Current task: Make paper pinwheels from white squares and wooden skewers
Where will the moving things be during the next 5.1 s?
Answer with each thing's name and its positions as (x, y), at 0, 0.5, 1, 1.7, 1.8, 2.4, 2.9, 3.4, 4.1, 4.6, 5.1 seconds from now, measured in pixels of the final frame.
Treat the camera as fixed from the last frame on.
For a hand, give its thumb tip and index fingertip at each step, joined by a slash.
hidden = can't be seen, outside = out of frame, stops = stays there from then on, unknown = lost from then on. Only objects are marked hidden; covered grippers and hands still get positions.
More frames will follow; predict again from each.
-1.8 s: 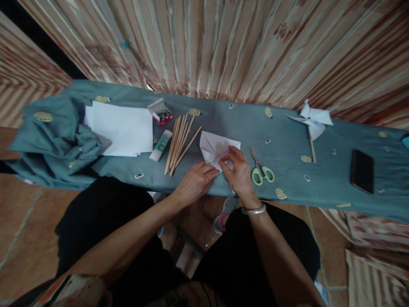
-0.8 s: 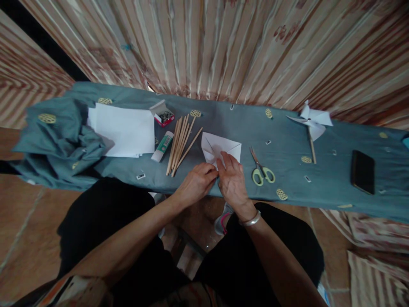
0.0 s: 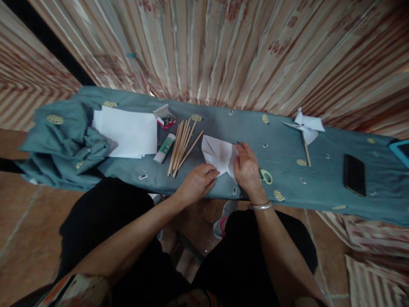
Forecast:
white paper pinwheel without a stick: (220, 156) (218, 160) (218, 164) (223, 165) (224, 165) (221, 164) (220, 162) (219, 163) (216, 160) stops
left hand: (216, 180)/(220, 176) (211, 178)/(218, 168) (201, 175)/(206, 158) (220, 195)/(225, 187) (219, 192)/(223, 187) (207, 182)/(211, 180) (204, 181)/(209, 178) (205, 184)/(209, 183) (207, 187)/(210, 184) stops
right hand: (236, 158)/(234, 146) (234, 150)/(233, 143) (240, 160)/(236, 153) (247, 169)/(245, 164) (246, 170)/(245, 165) (243, 175)/(235, 166) (238, 183)/(230, 175) (231, 178)/(227, 176) (222, 166)/(221, 166) (219, 164)/(217, 165) (218, 164)/(217, 165)

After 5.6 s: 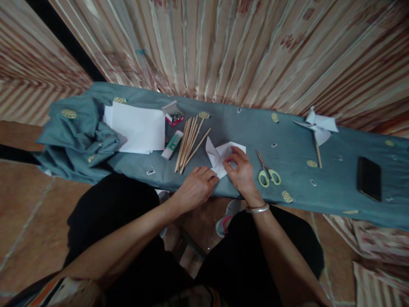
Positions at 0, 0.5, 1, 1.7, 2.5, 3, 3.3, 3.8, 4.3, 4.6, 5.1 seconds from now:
right hand: (225, 163)/(224, 162) (226, 162)/(224, 163) (225, 162)/(224, 162) (225, 162)/(222, 162) (228, 176)/(217, 161) (226, 174)/(219, 160) (225, 173)/(218, 160) (230, 174)/(221, 159) (227, 174)/(218, 158) (243, 160)/(243, 144) unknown

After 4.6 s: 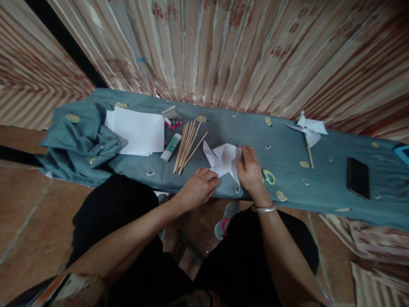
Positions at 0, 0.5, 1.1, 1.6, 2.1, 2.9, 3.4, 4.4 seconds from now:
left hand: (215, 187)/(220, 184) (212, 183)/(216, 183) (214, 179)/(216, 174) (223, 189)/(225, 181) (215, 179)/(216, 178) (220, 182)/(221, 182) (219, 182)/(222, 177) (218, 182)/(223, 178)

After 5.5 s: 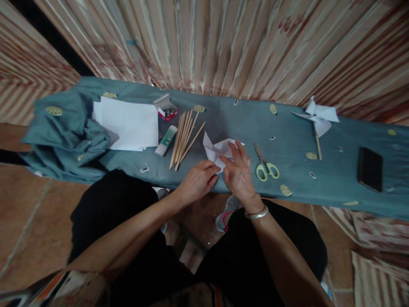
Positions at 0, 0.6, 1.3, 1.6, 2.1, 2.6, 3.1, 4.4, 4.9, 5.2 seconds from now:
white paper pinwheel without a stick: (219, 153) (219, 152) (216, 156) (217, 153) (214, 153) (220, 151) (220, 151) (218, 149) (226, 161) (225, 160)
left hand: (216, 176)/(222, 173) (212, 177)/(217, 173) (200, 168)/(197, 158) (198, 158)/(195, 153) (202, 146)/(214, 151) (220, 154)/(222, 148) (223, 157)/(219, 150) (216, 153)/(211, 148) (225, 166)/(221, 158) (223, 164)/(221, 158)
right hand: (224, 167)/(214, 157) (224, 168)/(215, 157) (223, 167)/(216, 159) (223, 167)/(215, 160) (222, 166)/(212, 159) (221, 174)/(220, 152) (224, 176)/(217, 155) (239, 167)/(259, 143) (228, 166)/(229, 151) (224, 164)/(226, 151)

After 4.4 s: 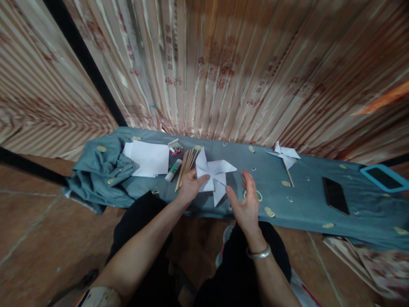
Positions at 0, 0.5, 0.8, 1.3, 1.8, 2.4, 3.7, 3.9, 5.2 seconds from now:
white paper pinwheel without a stick: (213, 175) (219, 183) (218, 183) (220, 183) (217, 184) (215, 184) (199, 172) (178, 146) (158, 126)
left hand: (211, 178)/(208, 174) (218, 186)/(215, 182) (217, 186)/(216, 182) (215, 193)/(213, 186) (212, 191)/(211, 187) (212, 188)/(211, 188) (199, 174)/(196, 172) (182, 149)/(179, 146) (159, 126)/(158, 127)
right hand: (227, 187)/(240, 171) (220, 186)/(221, 176) (217, 185)/(219, 177) (219, 185)/(220, 179) (215, 186)/(217, 178) (213, 187)/(218, 178) (225, 178)/(227, 174) (223, 178)/(224, 174) (181, 148)/(178, 148)

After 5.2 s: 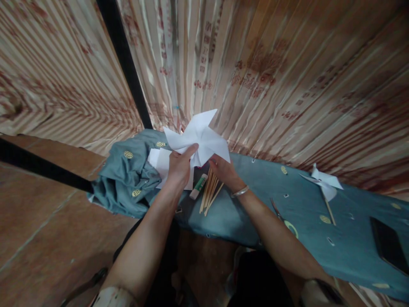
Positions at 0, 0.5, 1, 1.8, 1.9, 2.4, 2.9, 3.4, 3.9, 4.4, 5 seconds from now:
white paper pinwheel without a stick: (198, 142) (192, 143) (195, 144) (221, 156) (224, 159) (234, 169) (240, 171) (241, 172) (241, 173) (243, 175) (243, 178)
left hand: (201, 145)/(196, 142) (196, 146)/(191, 141) (197, 146)/(194, 143) (224, 159)/(219, 156) (227, 162)/(222, 158) (237, 172)/(232, 168) (245, 175)/(237, 170) (246, 175)/(238, 170) (245, 176)/(238, 171) (245, 179)/(239, 175) (246, 182)/(241, 178)
right hand: (210, 161)/(205, 161) (201, 162)/(196, 157) (201, 159)/(196, 157) (238, 194)/(236, 195) (237, 198)/(235, 199) (248, 207)/(243, 204) (241, 204)/(235, 203) (245, 204)/(239, 204) (240, 209)/(237, 208) (246, 209)/(242, 202) (244, 214)/(238, 214)

